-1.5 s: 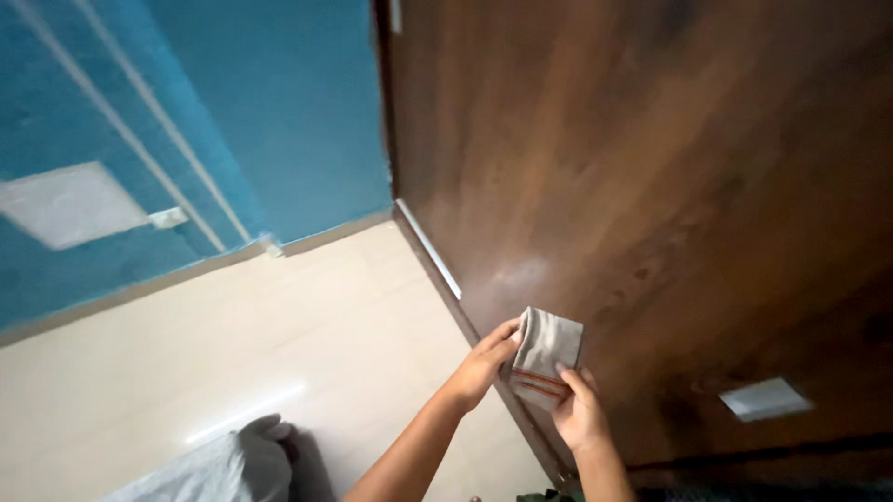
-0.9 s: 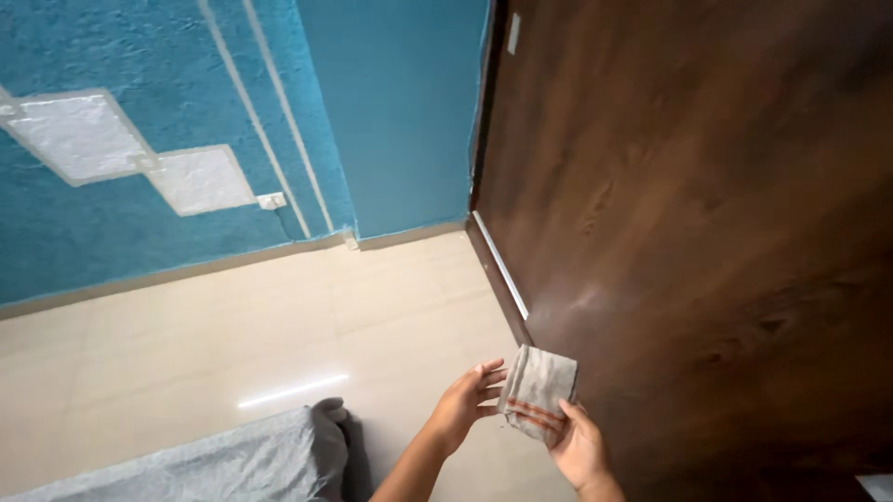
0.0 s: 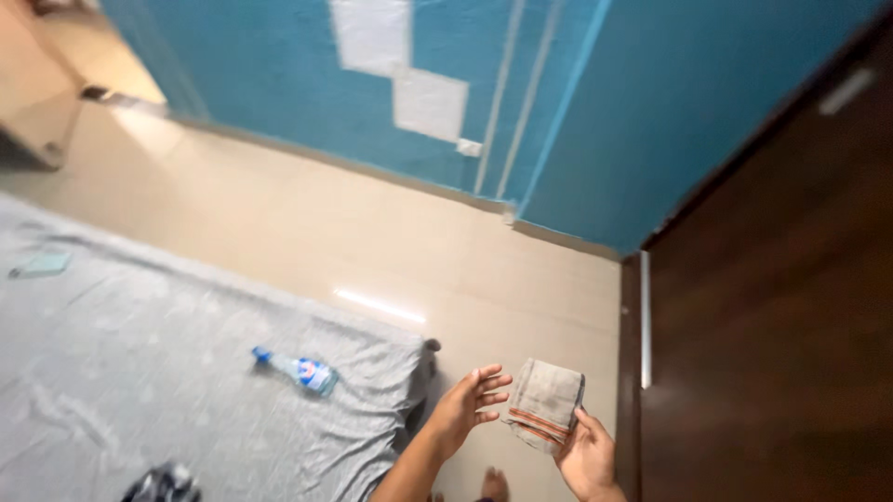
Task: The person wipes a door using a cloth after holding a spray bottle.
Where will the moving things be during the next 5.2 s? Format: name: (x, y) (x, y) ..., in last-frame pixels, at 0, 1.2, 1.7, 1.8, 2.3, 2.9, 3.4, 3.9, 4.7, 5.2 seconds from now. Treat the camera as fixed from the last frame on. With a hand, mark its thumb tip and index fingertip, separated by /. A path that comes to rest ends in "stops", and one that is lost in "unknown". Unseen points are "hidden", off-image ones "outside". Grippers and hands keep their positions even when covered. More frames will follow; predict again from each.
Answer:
folded grey cloth with orange stripes: (544, 404) (387, 327) (322, 300) (304, 294) (247, 288) (251, 271) (263, 270) (288, 270) (294, 279) (276, 275)
clear spray bottle with blue nozzle: (299, 371) (299, 371) (299, 371) (299, 371) (299, 371) (299, 371) (299, 371) (273, 382) (289, 391) (297, 365)
left hand: (476, 372)/(500, 369) (306, 345)/(328, 330) (229, 312)/(251, 298) (214, 308)/(237, 294) (159, 308)/(185, 296) (167, 303)/(187, 294) (208, 315)/(214, 315) (226, 324)/(209, 333) (234, 331)/(204, 332) (225, 321)/(201, 343)
right hand: (581, 410)/(555, 396) (409, 303)/(385, 316) (340, 275)/(321, 292) (323, 270)/(303, 289) (262, 259)/(244, 282) (263, 244)/(253, 257) (272, 245)/(261, 261) (298, 247)/(290, 260) (305, 256)/(297, 266) (288, 250)/(276, 262)

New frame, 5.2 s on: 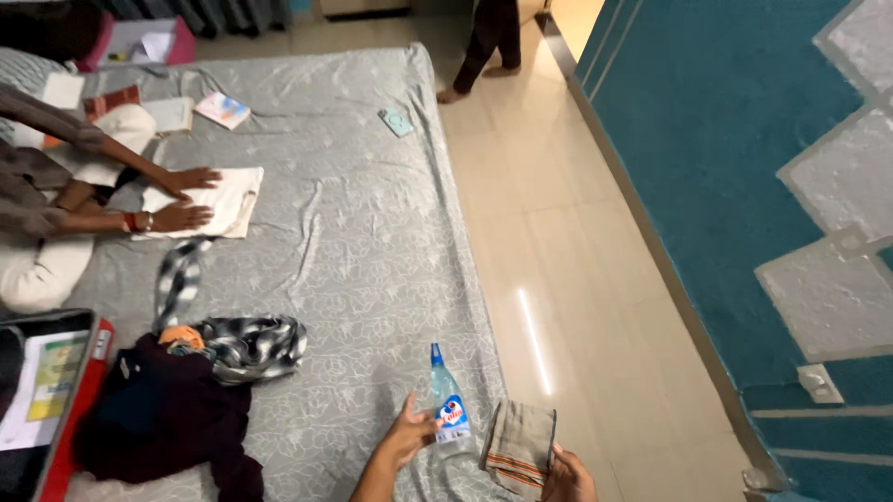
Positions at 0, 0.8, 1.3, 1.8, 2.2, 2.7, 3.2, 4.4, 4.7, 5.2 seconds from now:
folded grey cloth with orange stripes: (520, 446) (546, 466) (630, 491) outside (686, 433) (636, 300) (631, 195) (619, 27) outside outside
clear spray bottle with blue nozzle: (445, 402) (455, 405) (501, 427) (520, 425) (522, 385) (501, 327) (496, 259) (519, 143) (507, 113) (489, 93)
left hand: (442, 420)/(411, 391) (467, 451)/(462, 424) outside/(564, 483) (617, 501)/(617, 480) (611, 403)/(609, 388) (570, 277)/(567, 271) (557, 161)/(562, 170) (572, 16)/(564, 9) outside outside
right hand: (557, 443)/(533, 429) (596, 474)/(556, 450) (685, 501)/(634, 476) outside/(691, 494) (741, 436)/(689, 420) (681, 293)/(642, 293) (669, 180)/(631, 187) (650, 10)/(618, 18) outside outside

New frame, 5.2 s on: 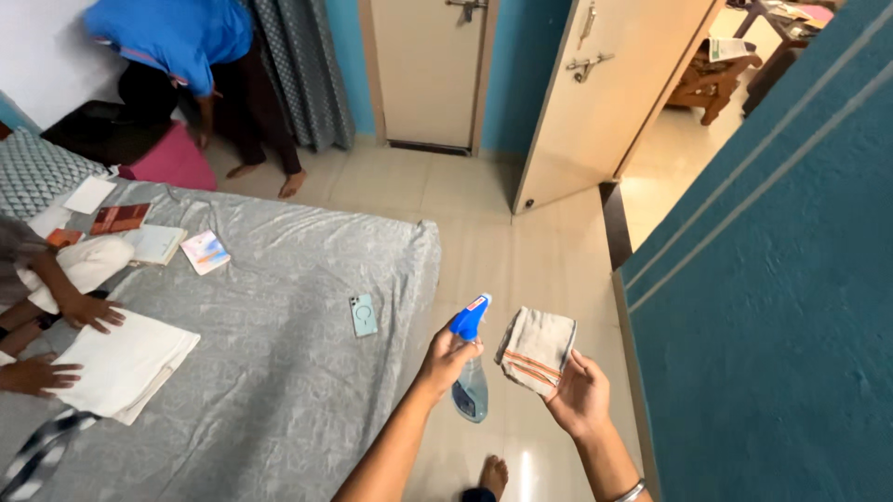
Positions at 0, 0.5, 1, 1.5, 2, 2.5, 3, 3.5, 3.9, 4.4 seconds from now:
folded grey cloth with orange stripes: (537, 351) (569, 271) (571, 211) (555, 121) (540, 70) (556, 34) (558, 8) outside outside outside
clear spray bottle with blue nozzle: (469, 365) (516, 279) (522, 228) (512, 147) (514, 85) (525, 58) (528, 32) (510, 0) outside outside
left hand: (479, 346)/(480, 321) (525, 267)/(524, 242) (527, 213)/(526, 193) (518, 129)/(516, 115) (520, 66)/(517, 57) (531, 39)/(526, 29) (533, 13)/(528, 2) outside outside outside
right hand: (575, 350)/(544, 335) (604, 266)/(575, 260) (603, 206)/(579, 202) (581, 115)/(553, 118) (563, 64)/(543, 63) (578, 26)/(558, 27) (580, 1)/(562, 0) outside outside outside

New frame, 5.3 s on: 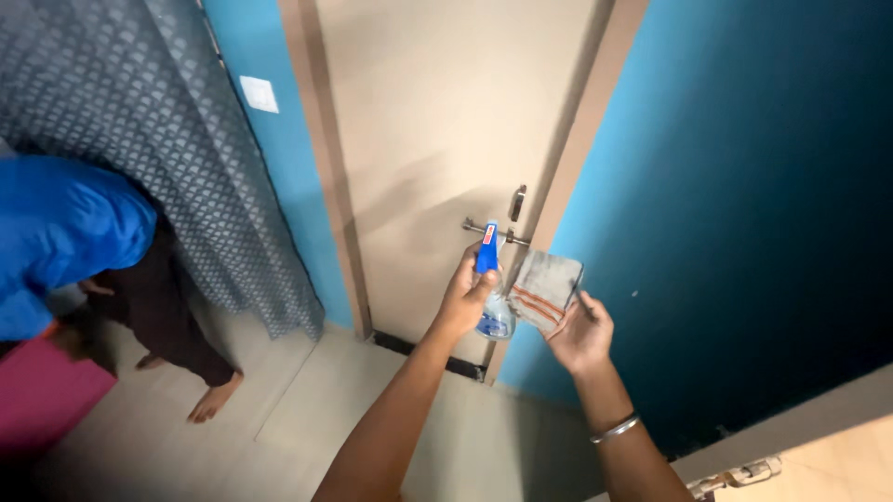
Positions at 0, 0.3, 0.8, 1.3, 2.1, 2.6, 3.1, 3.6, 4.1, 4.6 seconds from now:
folded grey cloth with orange stripes: (544, 290) (544, 242) (537, 188) (538, 160) (551, 128) (529, 119) (489, 112) (461, 104) (453, 109) (454, 106)
clear spray bottle with blue nozzle: (491, 290) (492, 243) (500, 186) (507, 163) (524, 128) (502, 115) (460, 109) (432, 105) (423, 109) (423, 108)
left hand: (495, 272)/(491, 247) (496, 224)/(494, 205) (506, 169)/(508, 155) (513, 150)/(514, 136) (525, 120)/(525, 105) (504, 109)/(504, 95) (461, 106)/(457, 91) (431, 94)/(429, 86) (421, 96)/(419, 91) (422, 98)/(418, 88)
right hand: (584, 292)/(551, 272) (580, 244)/(552, 228) (564, 185)/(537, 178) (564, 156)/(541, 152) (574, 124)/(551, 121) (552, 115)/(530, 113) (511, 105)/(492, 105) (480, 96)/(460, 98) stops

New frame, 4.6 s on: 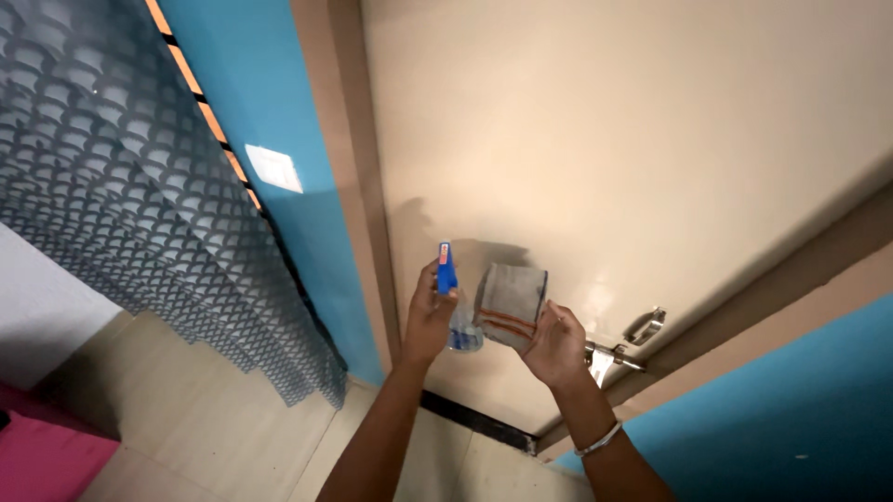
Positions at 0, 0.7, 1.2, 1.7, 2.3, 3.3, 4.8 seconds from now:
folded grey cloth with orange stripes: (511, 304) (523, 319) (559, 341) (606, 361) (675, 346) (748, 325) outside
clear spray bottle with blue nozzle: (458, 305) (479, 313) (519, 326) (568, 345) (638, 331) (720, 301) outside
left hand: (456, 291)/(451, 262) (481, 299)/(474, 272) (525, 316)/(519, 283) (578, 334)/(579, 306) (649, 321)/(651, 293) (738, 291)/(744, 277) outside
right hand: (550, 301)/(513, 285) (563, 318)/(520, 302) (601, 343)/(561, 318) (646, 366)/(601, 343) (720, 358)/(684, 331) (794, 343)/(756, 318) outside

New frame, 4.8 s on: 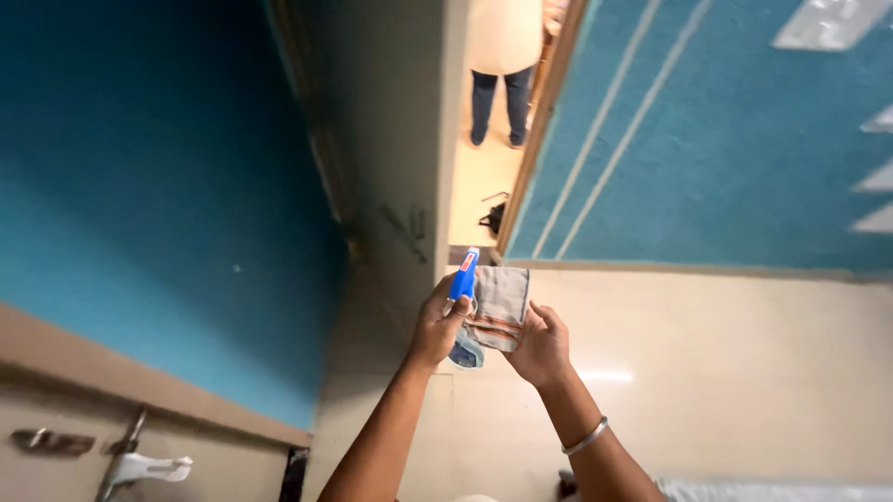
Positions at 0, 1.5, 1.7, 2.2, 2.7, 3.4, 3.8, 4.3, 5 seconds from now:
folded grey cloth with orange stripes: (498, 307) (836, 380) (870, 400) outside outside outside outside outside outside
clear spray bottle with blue nozzle: (465, 315) (798, 353) (830, 369) outside outside outside outside outside outside
left hand: (470, 295)/(474, 275) (830, 342)/(842, 338) (866, 362)/(879, 362) outside outside outside outside outside outside
right hand: (534, 301)/(492, 290) (891, 407)/(847, 367) outside/(879, 388) outside outside outside outside outside outside

